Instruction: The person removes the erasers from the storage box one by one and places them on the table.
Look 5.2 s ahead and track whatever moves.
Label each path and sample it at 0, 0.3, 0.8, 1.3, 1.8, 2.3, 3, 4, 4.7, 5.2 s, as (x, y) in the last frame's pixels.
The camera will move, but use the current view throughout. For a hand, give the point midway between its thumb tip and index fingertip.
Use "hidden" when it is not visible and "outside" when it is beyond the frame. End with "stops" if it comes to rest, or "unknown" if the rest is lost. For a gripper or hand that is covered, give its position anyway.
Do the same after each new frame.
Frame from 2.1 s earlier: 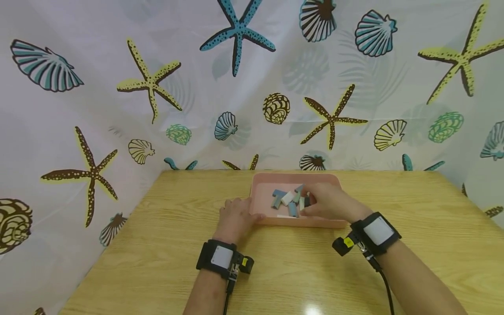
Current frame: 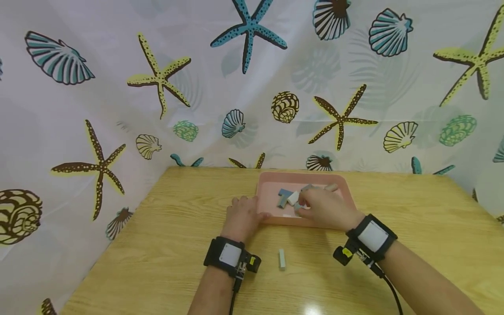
green eraser: (303, 197) (302, 197) (306, 193) (306, 194) (305, 194) (298, 206) (295, 244) (299, 259) stops
right hand: (298, 207) (303, 202) (304, 199) (303, 197) (302, 194) (298, 206) (295, 242) (296, 243) (299, 206) (293, 209)

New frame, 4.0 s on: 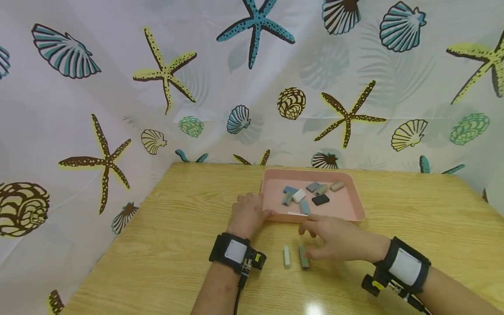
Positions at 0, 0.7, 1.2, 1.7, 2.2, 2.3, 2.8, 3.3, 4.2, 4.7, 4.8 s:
long white eraser: (297, 214) (297, 214) (297, 214) (294, 213) (301, 204) (304, 202) (311, 203) (312, 223) (320, 257) stops
right hand: (301, 241) (305, 204) (298, 207) (295, 208) (300, 203) (302, 202) (308, 202) (310, 223) (318, 256) (311, 236) (311, 226)

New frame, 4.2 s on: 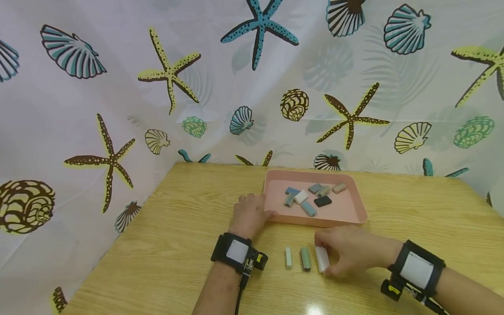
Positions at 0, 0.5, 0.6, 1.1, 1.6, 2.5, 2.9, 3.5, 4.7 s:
light blue eraser: (308, 208) (308, 208) (308, 208) (308, 208) (306, 207) (313, 201) (319, 204) (327, 225) (336, 259)
right hand: (320, 257) (313, 238) (313, 227) (311, 205) (304, 205) (311, 201) (316, 203) (324, 222) (331, 258)

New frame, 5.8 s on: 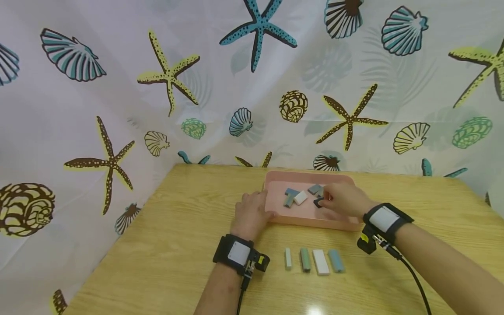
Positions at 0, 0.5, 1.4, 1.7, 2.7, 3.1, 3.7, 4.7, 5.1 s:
black eraser: (320, 203) (320, 202) (323, 201) (329, 199) (344, 220) (349, 236) (354, 256) (356, 265) (356, 265)
right hand: (321, 203) (317, 201) (321, 200) (324, 201) (339, 220) (343, 235) (348, 254) (331, 212) (322, 194)

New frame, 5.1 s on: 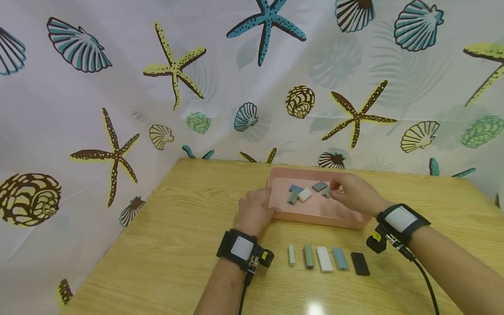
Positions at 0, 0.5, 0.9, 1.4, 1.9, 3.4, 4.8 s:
gray-green eraser: (327, 192) (325, 194) (327, 193) (328, 192) (331, 194) (365, 232) (380, 262)
right hand: (328, 192) (323, 191) (322, 191) (323, 191) (328, 193) (360, 231) (364, 225)

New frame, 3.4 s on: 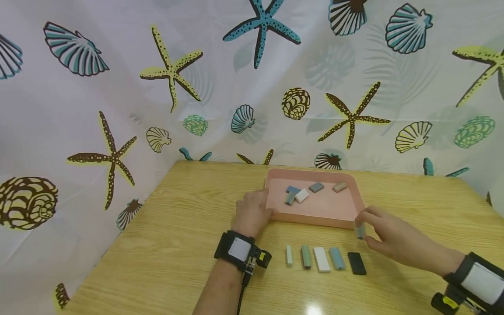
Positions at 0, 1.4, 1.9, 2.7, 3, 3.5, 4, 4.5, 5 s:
gray-green eraser: (361, 231) (376, 261) stops
short white eraser: (302, 195) (302, 195) (302, 195) (300, 196) (301, 194) (306, 196) (318, 196) (335, 207) (360, 219)
right hand: (355, 230) (359, 224) (332, 202) (301, 193) (300, 192) (303, 193) (316, 196) (332, 205) (356, 220)

